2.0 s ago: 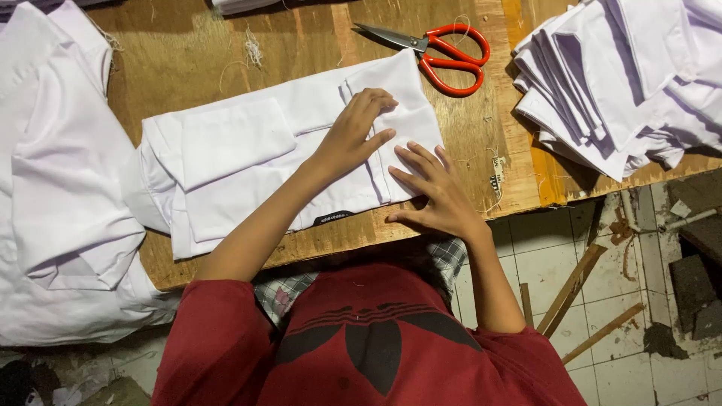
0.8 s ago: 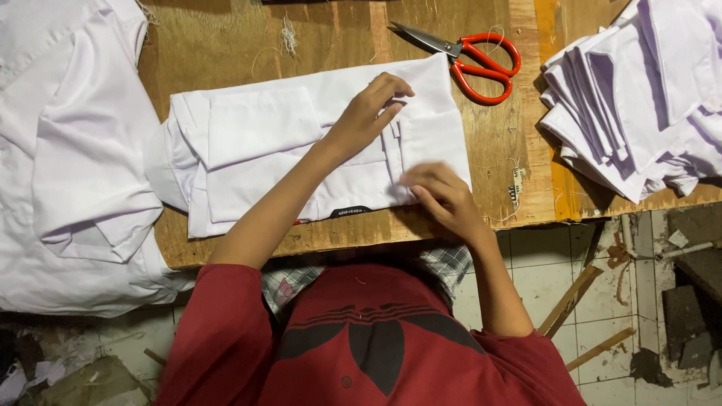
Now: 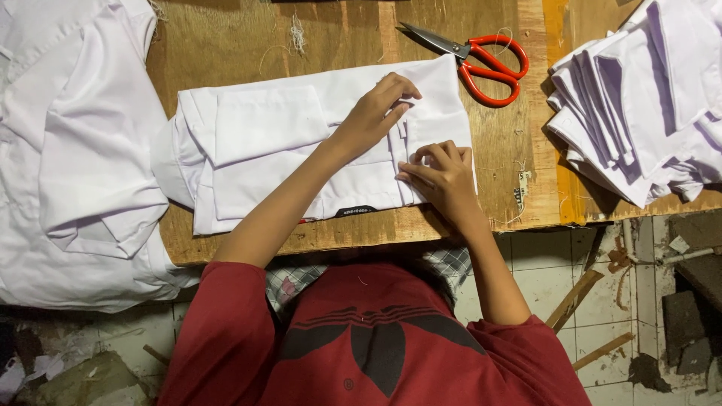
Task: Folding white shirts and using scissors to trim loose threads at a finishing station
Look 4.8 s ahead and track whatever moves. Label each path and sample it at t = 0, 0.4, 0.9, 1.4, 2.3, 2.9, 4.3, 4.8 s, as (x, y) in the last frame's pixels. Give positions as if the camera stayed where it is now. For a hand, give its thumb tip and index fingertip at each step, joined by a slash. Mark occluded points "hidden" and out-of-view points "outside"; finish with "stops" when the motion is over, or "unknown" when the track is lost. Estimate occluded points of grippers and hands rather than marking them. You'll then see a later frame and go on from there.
red-handled scissors: (472, 56) (472, 56) (472, 56) (472, 56) (493, 65) (498, 172) (482, 188) (476, 190)
left hand: (406, 104)/(417, 98) (405, 105)/(419, 106) (409, 169)/(403, 159) (410, 161)/(402, 156) (408, 159)/(406, 157) stops
right hand: (401, 171)/(402, 169) (413, 155)/(417, 149) (417, 149)/(417, 154) (421, 146)/(418, 148) (489, 84)/(507, 59) (497, 193)/(510, 162) (482, 209)/(496, 179) (480, 213)/(485, 184)

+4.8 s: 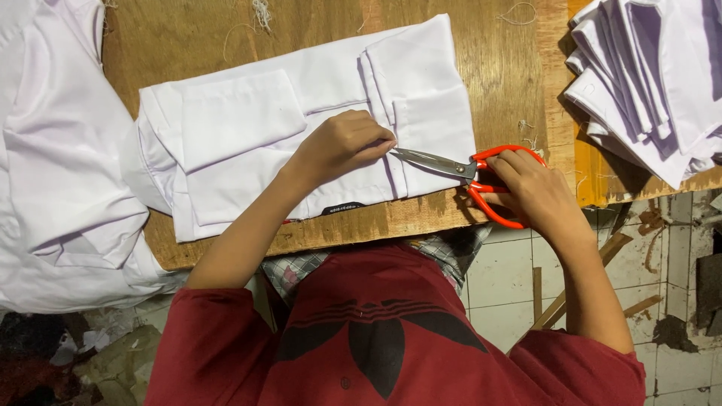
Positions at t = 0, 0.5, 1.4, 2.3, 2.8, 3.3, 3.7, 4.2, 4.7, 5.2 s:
red-handled scissors: (478, 174) (506, 142) (506, 73) stops
left hand: (395, 145)/(389, 141) (393, 138)/(387, 142) (297, 37)/outside (370, 72)/(365, 41) (364, 73)/(362, 44) (380, 71)/(382, 60) (384, 85)/(382, 40) (344, 58)/(336, 30) (398, 88)/(413, 50) (396, 89)/(410, 51)
right hand: (484, 199)/(489, 166) (496, 167)/(528, 147) (398, 95)/(396, 79) (392, 51)/(400, 37) (413, 15)/outside (395, 69)/(380, 44) (406, 69)/(409, 19) (393, 159)/(387, 119) (386, 216)/(383, 153) (400, 219)/(396, 218)

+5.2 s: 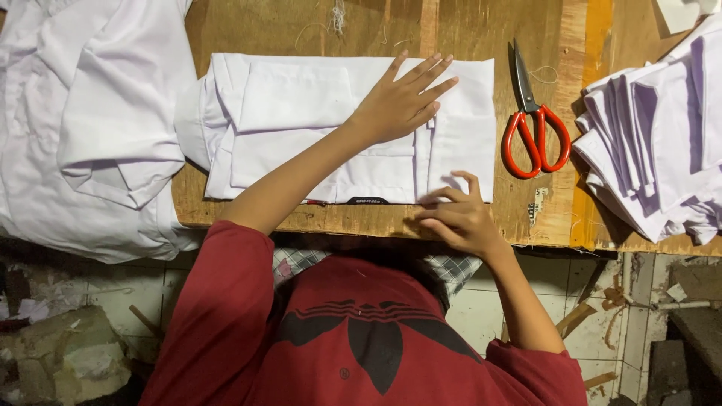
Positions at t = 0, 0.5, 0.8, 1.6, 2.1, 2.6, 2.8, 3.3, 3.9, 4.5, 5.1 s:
white collared shirt with flag patch: (343, 130) (343, 130) (343, 130) (343, 130) (348, 129) (397, 121) (374, 123) (340, 109) (341, 117) (333, 118) (324, 130)
left hand: (440, 105)/(457, 78) (433, 94)/(450, 71) (329, 46)/(343, 22) (349, 70)/(330, 16) (413, 125)/(396, 84) (470, 89)/(468, 44) (447, 83)/(457, 60) (285, 87)/(303, 93) (280, 119)/(286, 109) (282, 138)/(251, 85) (298, 175)/(287, 137)
right hand: (421, 218)/(417, 217) (425, 197)/(417, 192) (369, 153)/(353, 127) (462, 102)/(468, 85) (476, 124)/(486, 124) (523, 89)/(549, 67) (448, 89)/(458, 69) (382, 182)/(392, 108) (402, 181)/(372, 159) (414, 191)/(388, 152) (409, 201)/(379, 156)

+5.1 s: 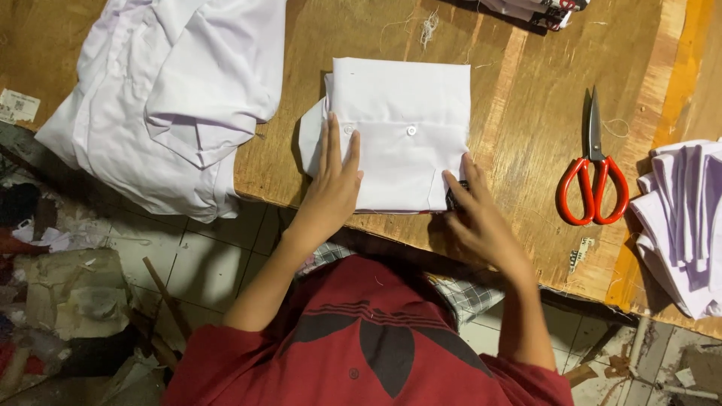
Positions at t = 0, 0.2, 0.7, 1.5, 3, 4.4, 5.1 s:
white collared shirt with flag patch: (395, 135) (395, 135) (394, 137) (473, 141) (457, 147) stops
left hand: (358, 172)/(358, 134) (358, 171)/(358, 133) (348, 175)/(304, 137) (441, 77)/(491, 62) (409, 87)/(402, 50) (453, 136)/(467, 95) (452, 136)/(465, 97)
right hand: (455, 221)/(439, 171) (442, 209)/(437, 153) (401, 86)/(430, 81) (529, 169)/(533, 196) (526, 109)/(538, 112) (466, 162)/(475, 124) (513, 150)/(533, 126)

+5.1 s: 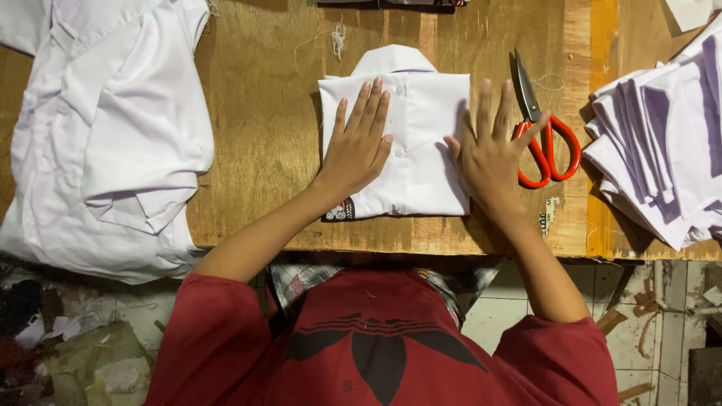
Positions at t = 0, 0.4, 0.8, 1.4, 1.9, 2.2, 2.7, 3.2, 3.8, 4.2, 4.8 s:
left hand: (388, 134)/(389, 93) (369, 139)/(360, 95) (326, 144)/(297, 109) (344, 154)/(331, 113) (381, 219)/(395, 181) (382, 223)/(397, 185) (384, 116)/(375, 72) (383, 120)/(374, 77) (340, 99)/(335, 61) (329, 92)/(319, 96) (328, 90)/(322, 85)
right hand: (449, 131)/(463, 103) (393, 148)/(380, 115) (449, 121)/(458, 103) (407, 167)/(402, 132) (420, 214)/(407, 191) (427, 223)/(417, 199) (389, 117)/(389, 80) (394, 126)/(391, 90) (369, 190)/(364, 136) (346, 228)/(340, 178) (350, 227)/(339, 180)

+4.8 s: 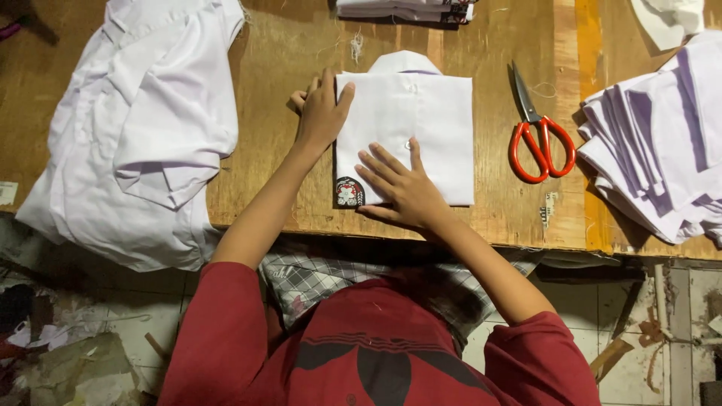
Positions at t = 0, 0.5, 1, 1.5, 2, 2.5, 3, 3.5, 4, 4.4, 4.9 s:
white collared shirt with flag patch: (404, 136) (404, 136) (404, 136) (395, 128) (390, 112) (401, 142) (399, 137) (399, 137) (398, 146) stops
left hand: (348, 83)/(341, 82) (353, 85)/(340, 80) (353, 82)/(343, 79) (342, 69)/(338, 56) (446, 17)/(445, 13) (481, 87)/(473, 89) (421, 151)/(433, 112) (362, 66)/(358, 48) (376, 62)/(371, 71) (367, 66)/(363, 70) (346, 47)/(335, 31)
right hand: (361, 212)/(354, 164) (359, 211)/(353, 167) (358, 212)/(356, 169) (363, 184)/(344, 162) (422, 189)/(421, 185) (428, 227)/(415, 234) (416, 184)/(422, 153) (444, 80)/(446, 65) (422, 71)/(431, 71) (434, 67)/(435, 72) (469, 61)/(468, 40)

